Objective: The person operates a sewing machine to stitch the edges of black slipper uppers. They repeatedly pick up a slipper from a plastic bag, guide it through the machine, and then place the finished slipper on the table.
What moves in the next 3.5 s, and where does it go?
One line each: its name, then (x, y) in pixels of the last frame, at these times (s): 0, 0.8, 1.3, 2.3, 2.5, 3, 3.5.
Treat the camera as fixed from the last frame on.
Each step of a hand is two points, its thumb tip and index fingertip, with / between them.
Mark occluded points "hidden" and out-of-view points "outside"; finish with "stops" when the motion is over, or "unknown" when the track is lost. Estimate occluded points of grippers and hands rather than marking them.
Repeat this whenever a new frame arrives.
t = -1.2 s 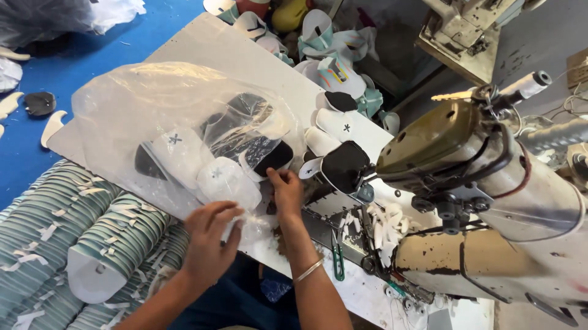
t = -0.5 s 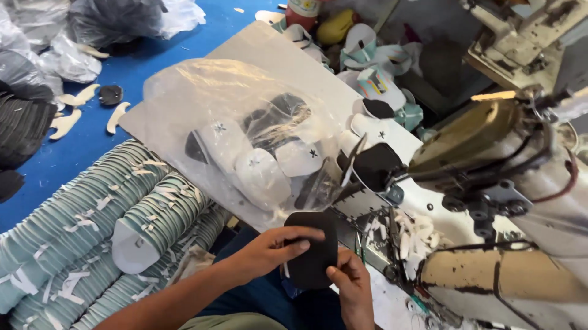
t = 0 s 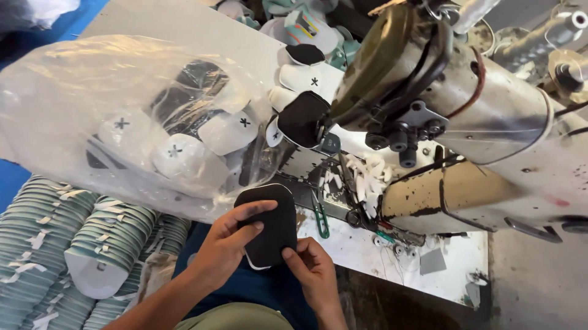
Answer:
black slipper upper with white edge: (267, 225) (285, 199) (295, 166) (287, 147) (289, 136) (298, 119) (279, 130)
left hand: (259, 226)/(273, 206) (299, 215)/(308, 185) (316, 174)/(310, 138) (297, 152)/(308, 122) (294, 139)/(310, 106) (304, 124)/(318, 90) (279, 126)/(275, 110)
right hand: (288, 252)/(293, 255) (317, 197)/(316, 189) (322, 145)/(337, 156) (308, 161)/(324, 168) (306, 155)/(321, 162) (318, 141)/(329, 156) (318, 142)/(330, 158)

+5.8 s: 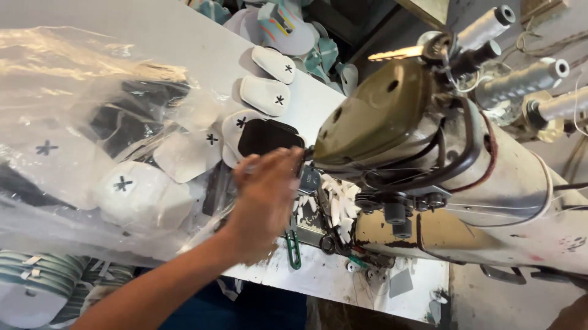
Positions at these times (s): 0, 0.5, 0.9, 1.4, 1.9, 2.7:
black slipper upper with white edge: (269, 138) (265, 137) (273, 140) (268, 152) stops
green thread snips: (292, 246) (292, 246) (292, 246) (305, 259) (364, 272) (342, 240)
left hand: (285, 185)/(291, 148) (271, 174)/(274, 166) (245, 171)/(254, 168) (256, 232)/(256, 216) (256, 246)/(254, 231) (289, 220)/(291, 202)

